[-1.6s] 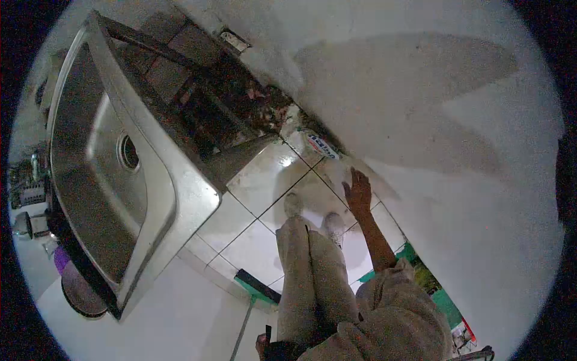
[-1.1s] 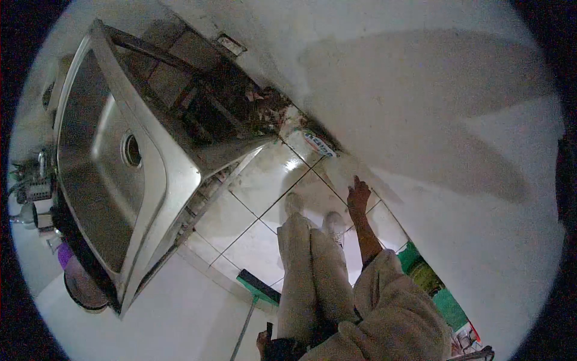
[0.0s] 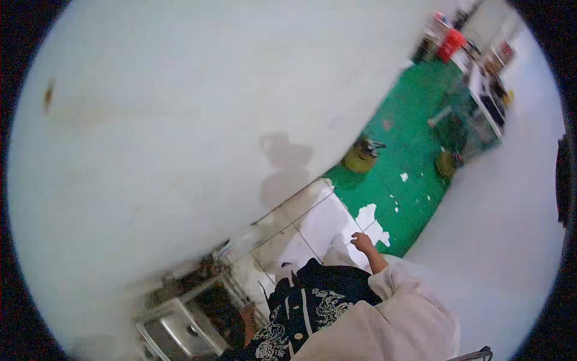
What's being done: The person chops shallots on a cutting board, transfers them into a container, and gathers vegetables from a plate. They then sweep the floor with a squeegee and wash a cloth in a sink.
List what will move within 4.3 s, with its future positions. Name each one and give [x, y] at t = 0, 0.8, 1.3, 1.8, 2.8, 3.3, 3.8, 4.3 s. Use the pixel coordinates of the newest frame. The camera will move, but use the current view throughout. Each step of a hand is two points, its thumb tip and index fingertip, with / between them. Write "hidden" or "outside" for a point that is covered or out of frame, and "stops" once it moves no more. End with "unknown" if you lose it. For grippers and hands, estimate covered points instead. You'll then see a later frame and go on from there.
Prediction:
dark cleaning cloth: hidden hidden [487, 74] [487, 74] [493, 78] [494, 80] [483, 55] [483, 67]
left hand: [251, 299]/[249, 300] [363, 190]/[357, 190] [415, 105]/[410, 106] [426, 82]/[424, 82] [449, 45]/[447, 44] [469, 48]/[468, 49] [489, 59]/[489, 63] [487, 62]/[487, 65]
right hand: [350, 242]/[352, 237] [462, 164]/[461, 170] [473, 174]/[472, 178] [468, 77]/[466, 77] [491, 69]/[491, 70] [495, 74]/[496, 74] [492, 57]/[491, 58] [488, 57]/[487, 59]

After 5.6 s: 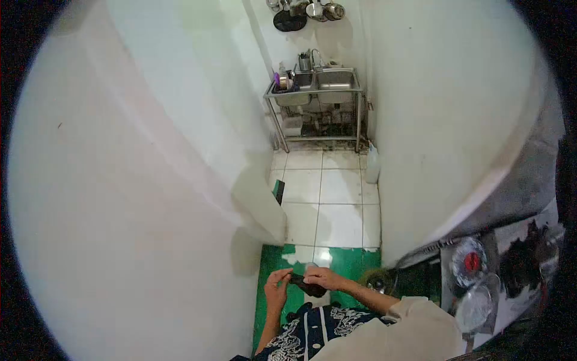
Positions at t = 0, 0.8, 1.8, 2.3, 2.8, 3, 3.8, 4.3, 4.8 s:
dark cleaning cloth: [309, 285] [314, 87] [332, 53] [328, 62] [334, 61] [344, 62] [344, 63] stops
left hand: [290, 275]/[291, 269] [313, 114]/[311, 114] [321, 80]/[317, 78] [320, 85]/[318, 80] [321, 86]/[319, 80] [322, 85]/[319, 79] [320, 81]/[318, 74] stops
right hand: [305, 283]/[307, 279] [319, 122]/[322, 121] [340, 63]/[340, 64] [325, 73]/[325, 72] [342, 76]/[341, 73] [352, 71]/[353, 71] [352, 74]/[353, 72] [359, 84]/[359, 82] [364, 86]/[364, 86]

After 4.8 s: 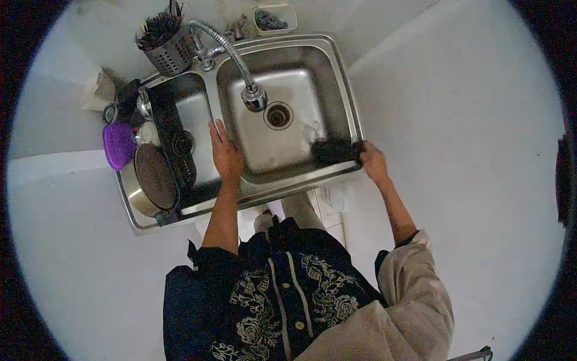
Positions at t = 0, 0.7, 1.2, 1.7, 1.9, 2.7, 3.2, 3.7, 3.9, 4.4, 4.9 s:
dark cleaning cloth: [336, 151] [258, 179] [273, 173] [263, 171] [249, 174] [253, 166] [252, 169] [256, 147] [225, 94] [219, 157] [202, 151]
left hand: [233, 143]/[219, 121] [228, 136]/[216, 121] [229, 138]/[217, 122] [256, 186]/[249, 170] [249, 180]/[237, 169] [253, 173]/[240, 163] [251, 175]/[241, 169] [245, 172]/[229, 159] [223, 182]/[215, 176] [216, 188]/[206, 180] [201, 202]/[195, 195]
right hand: [361, 155]/[361, 144] [271, 202]/[270, 190] [300, 173]/[301, 160] [287, 148]/[284, 148] [307, 127]/[317, 121] [291, 119]/[309, 114] [290, 114]/[291, 107] [259, 141]/[263, 129] [218, 92]/[227, 71] [231, 159]/[216, 153] [196, 144]/[191, 129]

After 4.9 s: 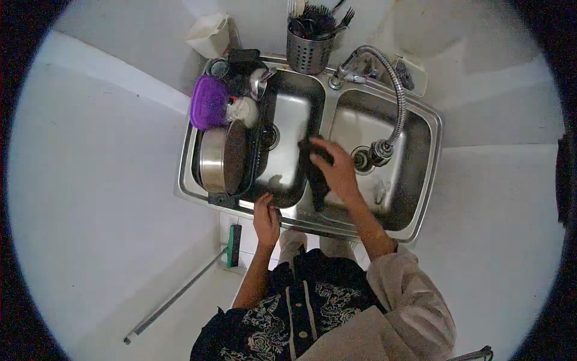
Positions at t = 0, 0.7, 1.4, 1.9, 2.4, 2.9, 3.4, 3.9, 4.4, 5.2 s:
dark cleaning cloth: [315, 167] [287, 109] [288, 150] [288, 181] [298, 118] [281, 179] [261, 203] [299, 212] [286, 246] [198, 190]
left hand: [274, 206]/[272, 197] [285, 217]/[282, 203] [286, 218]/[281, 207] [280, 214]/[276, 203] [282, 214]/[279, 203] [283, 213]/[278, 200] [259, 237]/[255, 227] [248, 237]/[243, 227] [227, 246]/[222, 237] [211, 274]/[208, 269]
right hand: [313, 157]/[314, 140] [273, 116]/[274, 105] [246, 173]/[242, 168] [283, 184]/[280, 180] [294, 119]/[297, 107] [280, 187]/[275, 179] [267, 205]/[263, 197] [309, 231]/[295, 219] [283, 243]/[286, 236] [186, 200]/[189, 199]

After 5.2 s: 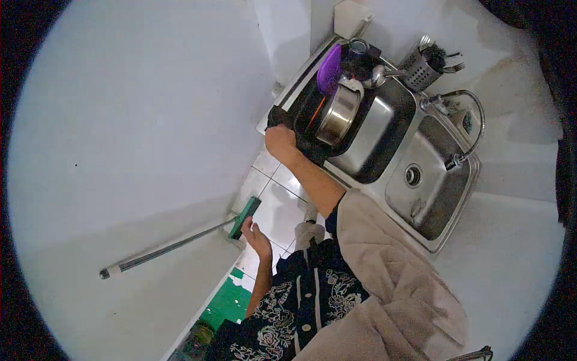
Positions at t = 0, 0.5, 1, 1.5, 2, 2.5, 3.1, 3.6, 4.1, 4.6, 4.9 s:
dark cleaning cloth: [290, 134] [293, 144] [297, 154] [307, 177] [311, 175] [309, 168] [348, 189] [408, 226] [440, 242] [395, 188] [415, 162]
left hand: [255, 225]/[252, 220] [265, 213]/[263, 205] [270, 184]/[267, 175] [306, 138]/[296, 131] [299, 131]/[292, 127] [289, 123]/[285, 117] [289, 121]/[285, 116] [313, 170]/[303, 163] [383, 185]/[385, 176] [385, 191]/[381, 187] [386, 191]/[381, 188]
right hand: [272, 138]/[274, 138] [289, 158]/[290, 146] [298, 174]/[295, 159] [308, 193]/[305, 181] [316, 190]/[313, 178] [309, 172]/[304, 155] [357, 205]/[356, 189] [408, 242]/[414, 230] [441, 247]/[446, 239] [389, 188]/[391, 178] [423, 159]/[425, 155]

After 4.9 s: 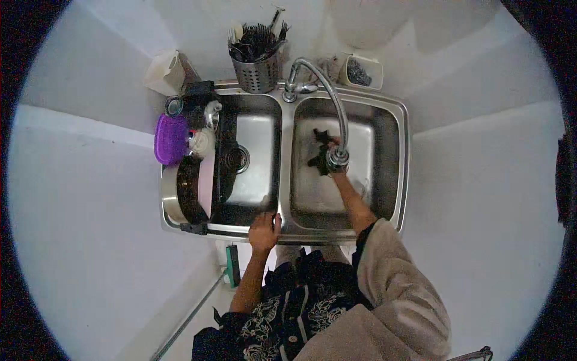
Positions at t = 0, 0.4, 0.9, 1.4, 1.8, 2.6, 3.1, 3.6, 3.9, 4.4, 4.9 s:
dark cleaning cloth: [323, 153] [343, 127] [310, 163] [316, 198] [358, 178] [303, 171] [336, 197] [365, 142] [368, 158] [358, 206] [333, 180]
left hand: [278, 216]/[273, 214] [279, 216]/[274, 214] [279, 214]/[272, 213] [297, 189]/[278, 179] [292, 178]/[277, 169] stops
right hand: [330, 145]/[332, 139] [333, 129]/[343, 122] [304, 173]/[303, 163] [310, 208]/[306, 200] [369, 175]/[366, 169] [308, 184]/[304, 176] [335, 212]/[332, 208] [368, 143]/[363, 129] [364, 172]/[361, 160] [349, 206]/[353, 193] [341, 171]/[345, 167]

